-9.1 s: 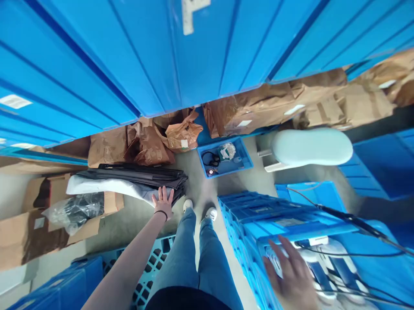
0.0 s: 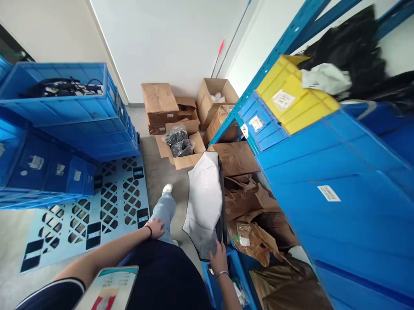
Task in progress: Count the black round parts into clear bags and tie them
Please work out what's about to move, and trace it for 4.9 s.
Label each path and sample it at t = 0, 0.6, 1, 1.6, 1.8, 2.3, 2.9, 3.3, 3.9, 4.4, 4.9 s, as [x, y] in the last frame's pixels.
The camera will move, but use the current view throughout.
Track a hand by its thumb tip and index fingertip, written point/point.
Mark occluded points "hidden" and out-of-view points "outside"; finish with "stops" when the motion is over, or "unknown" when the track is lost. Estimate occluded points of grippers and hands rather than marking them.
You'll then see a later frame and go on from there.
stack of black and grey mats: [206, 203] [206, 215] [202, 211] [201, 205] [198, 204] [201, 199] [204, 194] [206, 187] [202, 201] [211, 224] [211, 224]
left hand: [165, 230]/[164, 224] [165, 177]/[164, 179] [172, 165]/[169, 167] [189, 167]/[187, 169] [186, 161]/[183, 163] [187, 157]/[185, 159] [193, 161]/[191, 160] [190, 153]/[188, 153] [182, 153]/[178, 153] [170, 149]/[170, 148] [201, 155]/[200, 155]
right hand: [215, 250]/[216, 239] [211, 175]/[220, 173] [216, 176]/[224, 176] [223, 176]/[221, 178] [222, 177]/[221, 178] [218, 176]/[220, 177] [219, 176]/[222, 176] [220, 176]/[222, 176] [219, 174]/[223, 173] [192, 153]/[192, 152] unknown

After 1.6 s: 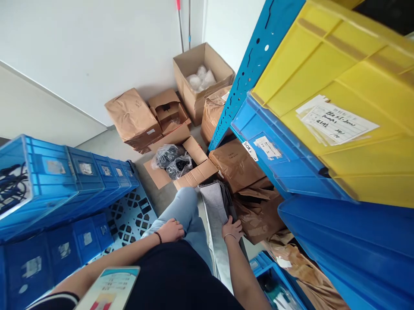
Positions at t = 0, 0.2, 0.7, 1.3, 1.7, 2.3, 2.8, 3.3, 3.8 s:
stack of black and grey mats: [219, 220] [216, 220] [217, 214] [219, 208] [219, 199] [218, 218] [235, 246] stops
left hand: [181, 235]/[179, 236] [173, 232]/[170, 233] [173, 222]/[172, 224] [183, 224]/[181, 222] [177, 209]/[174, 208] [167, 214]/[162, 215] [155, 199]/[154, 199] [200, 168]/[200, 168] [216, 168]/[216, 167]
right hand: [231, 220]/[230, 215] [230, 220]/[230, 215] [224, 220]/[229, 215] [225, 223]/[230, 216] [227, 222]/[230, 216] [225, 222]/[231, 213] [183, 193]/[184, 189] unknown

